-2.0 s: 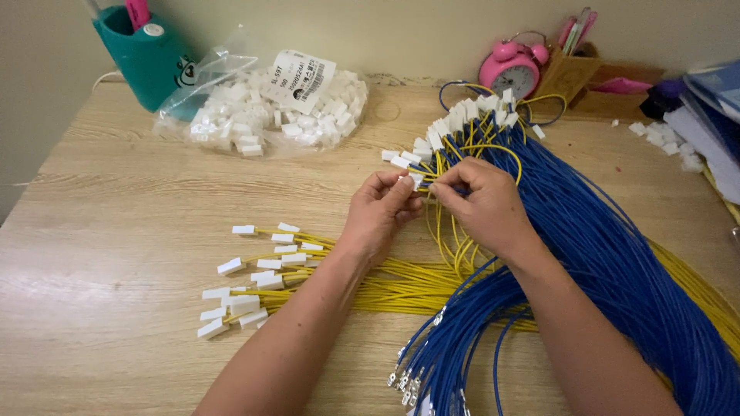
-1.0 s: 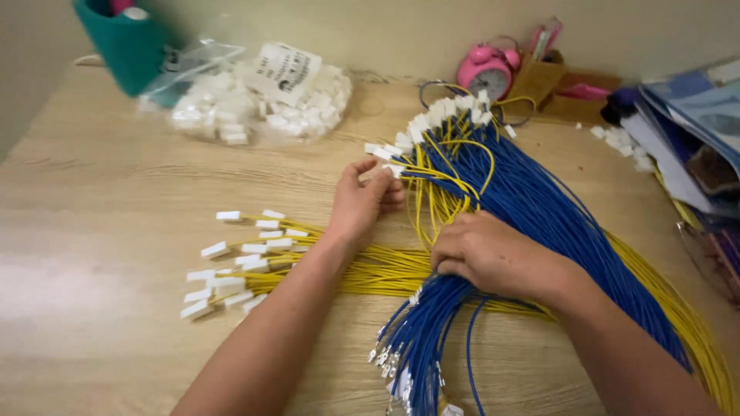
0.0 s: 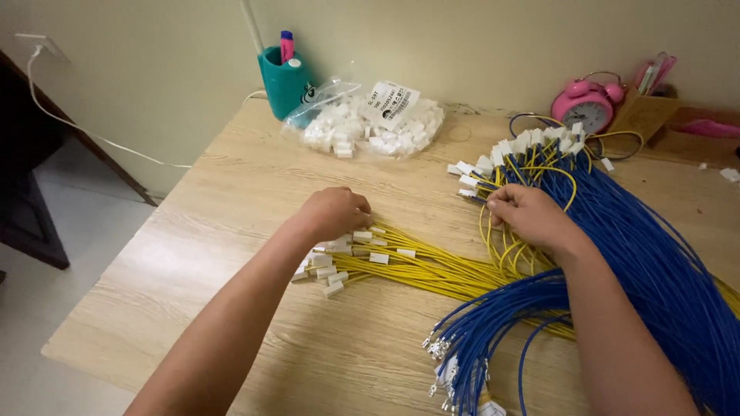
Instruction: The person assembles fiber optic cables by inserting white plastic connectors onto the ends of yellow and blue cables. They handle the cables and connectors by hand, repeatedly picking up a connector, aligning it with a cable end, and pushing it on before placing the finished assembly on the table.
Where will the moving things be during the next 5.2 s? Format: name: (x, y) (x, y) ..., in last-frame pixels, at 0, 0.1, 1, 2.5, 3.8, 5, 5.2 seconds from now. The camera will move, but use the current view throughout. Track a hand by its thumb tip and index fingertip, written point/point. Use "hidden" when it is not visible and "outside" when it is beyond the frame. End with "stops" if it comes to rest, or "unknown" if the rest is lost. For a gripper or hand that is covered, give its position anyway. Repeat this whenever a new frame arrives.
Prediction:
yellow cable with white connector: (387, 228) (386, 225) (418, 170) (469, 193) (483, 191) stops
blue cable: (484, 203) (484, 202) (491, 192) (491, 184) (487, 178) stops
left hand: (369, 225)/(368, 214) (366, 225)/(367, 215) (388, 123)/(398, 123) (449, 168)/(463, 160) (462, 166)/(461, 167) (458, 167)/(458, 162) (458, 167)/(458, 162)
right hand: (493, 206)/(486, 211) (493, 208)/(487, 211) (496, 199)/(493, 205) (502, 185)/(501, 192) (492, 189)/(498, 201) (490, 191)/(495, 196) (492, 188)/(496, 195)

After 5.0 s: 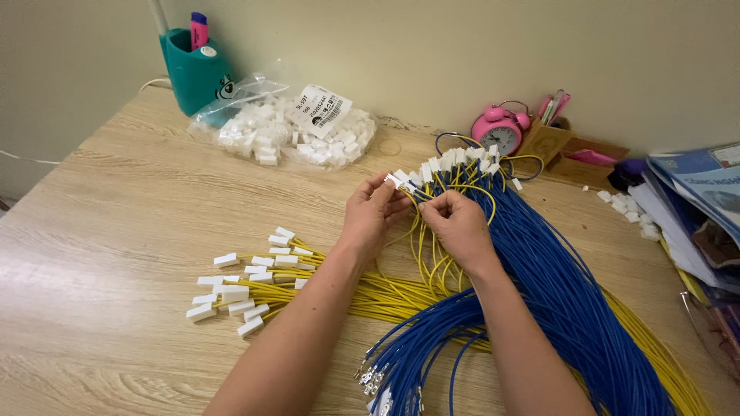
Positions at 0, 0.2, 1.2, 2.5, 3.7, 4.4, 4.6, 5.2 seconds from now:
yellow cable with white connector: hidden hidden hidden hidden hidden (385, 254) (385, 254) (382, 269)
left hand: (391, 182)/(391, 176) (392, 182)/(390, 176) (392, 181)/(390, 177) (397, 184)/(396, 177) (409, 194)/(408, 185) (340, 199)/(340, 183) (310, 242)/(313, 229) (292, 253)/(294, 253)
right hand: (422, 207)/(427, 213) (424, 205)/(428, 212) (428, 201)/(428, 202) (427, 204)/(426, 203) (429, 204)/(425, 208) (412, 222)/(405, 215) (412, 221)/(407, 215) (381, 250)/(375, 248)

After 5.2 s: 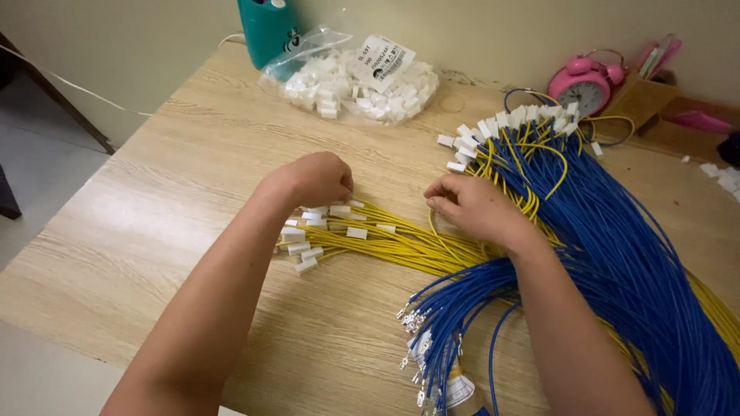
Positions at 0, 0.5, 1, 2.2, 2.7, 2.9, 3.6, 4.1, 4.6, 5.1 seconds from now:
yellow cable with white connector: (432, 222) (437, 221) (459, 189) (452, 201) stops
yellow cable with white connector: (372, 209) (384, 189) (393, 207) (346, 162) stops
blue cable: hidden hidden hidden (425, 299) (468, 166) (469, 167) (466, 172) (463, 171) (464, 173) (459, 179)
left hand: (346, 199)/(348, 200) (367, 173)/(362, 170) (390, 220)/(385, 199) (457, 164)/(457, 156) (440, 157)/(444, 155) (436, 161)/(440, 159) (437, 148)/(433, 166) stops
right hand: (433, 201)/(427, 200) (414, 232)/(418, 228) (417, 230)/(425, 231) (419, 298)/(422, 292) (471, 166)/(471, 170) (477, 166)/(475, 176) (470, 169)/(479, 191) (473, 167)/(477, 191) (471, 165)/(469, 188) (464, 173)/(475, 200)

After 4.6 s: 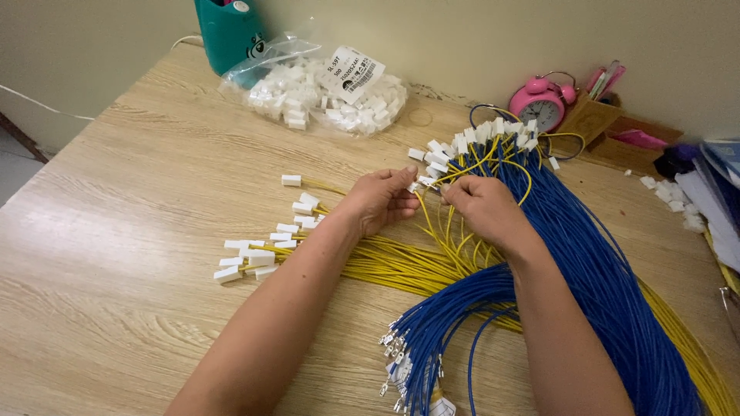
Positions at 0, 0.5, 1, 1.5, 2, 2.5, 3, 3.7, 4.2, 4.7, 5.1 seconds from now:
yellow cable with white connector: (424, 211) (426, 211) (428, 212) (431, 211) (432, 212) (433, 213) (436, 218) (434, 218) (434, 213) (436, 216) (443, 205)
left hand: (416, 164)/(411, 181) (416, 166)/(411, 181) (416, 168)/(413, 179) (415, 169)/(415, 177) (415, 170)/(415, 177) (416, 170)/(414, 177) (425, 173)/(419, 178) (426, 178)/(419, 183) (423, 169)/(415, 180) (422, 172)/(415, 181) (418, 165)/(420, 167)
right hand: (447, 182)/(445, 204) (440, 189)/(450, 216) (437, 183)/(451, 213) (438, 187)/(449, 214) (439, 185)/(449, 214) (440, 183)/(450, 211) (434, 185)/(438, 206) (432, 191)/(434, 203) (432, 195)/(434, 195) (430, 191)/(433, 194) (448, 184)/(446, 184)

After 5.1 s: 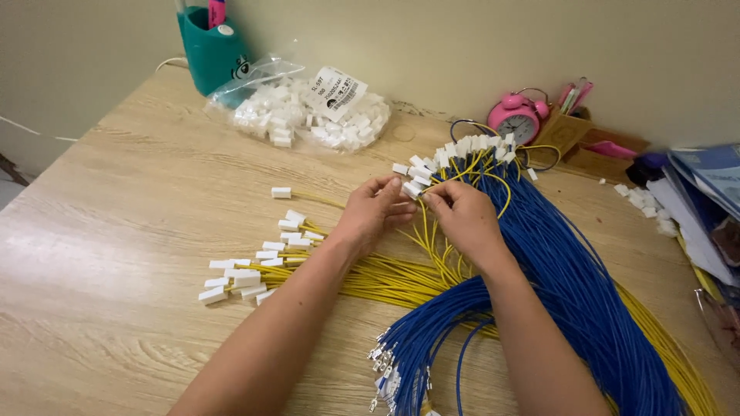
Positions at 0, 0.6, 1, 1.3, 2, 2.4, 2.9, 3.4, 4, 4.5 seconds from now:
yellow cable with white connector: (312, 198) (309, 200) (372, 154) (370, 165) (394, 162) (403, 166) (402, 171) (402, 171) (394, 190) (402, 190)
left hand: (399, 179)/(401, 181) (369, 178)/(367, 169) (337, 163)/(310, 164) (342, 146)/(319, 141) (397, 165)/(393, 145) (369, 148)/(371, 132) (361, 158)/(373, 152) (369, 159)/(372, 150) (376, 169)/(373, 156) (383, 171)/(380, 155)
right hand: (429, 197)/(427, 197) (388, 237)/(397, 231) (417, 209)/(420, 210) (419, 205)/(417, 210) (414, 189)/(409, 182) (429, 187)/(424, 188) (435, 186)/(425, 189) (425, 188)/(427, 194) (409, 221)/(412, 198) (420, 316)/(417, 312)

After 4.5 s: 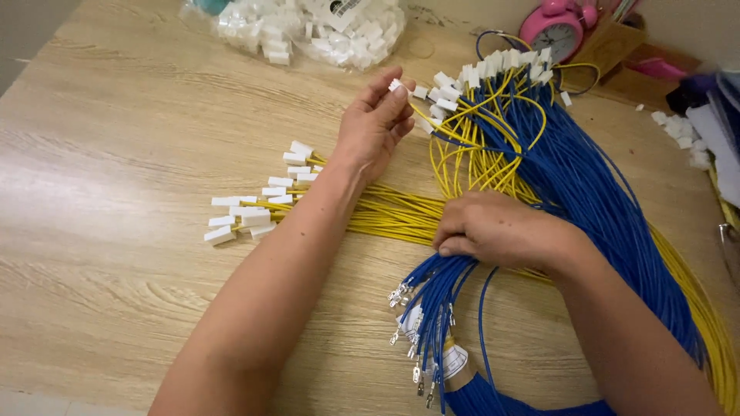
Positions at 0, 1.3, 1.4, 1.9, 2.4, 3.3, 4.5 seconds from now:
yellow cable with white connector: (423, 116) (430, 124) (429, 124) (431, 128) (429, 123) stops
blue cable: (437, 255) (445, 108) (442, 108) (443, 119) (443, 109) stops
left hand: (403, 91)/(399, 72) (405, 101)/(404, 93) stops
right hand: (442, 255)/(437, 251) (456, 105)/(453, 121) (455, 111)/(453, 127) (453, 114)/(462, 142) (461, 110)/(451, 125) (452, 119)/(451, 126) (450, 109)/(457, 118)

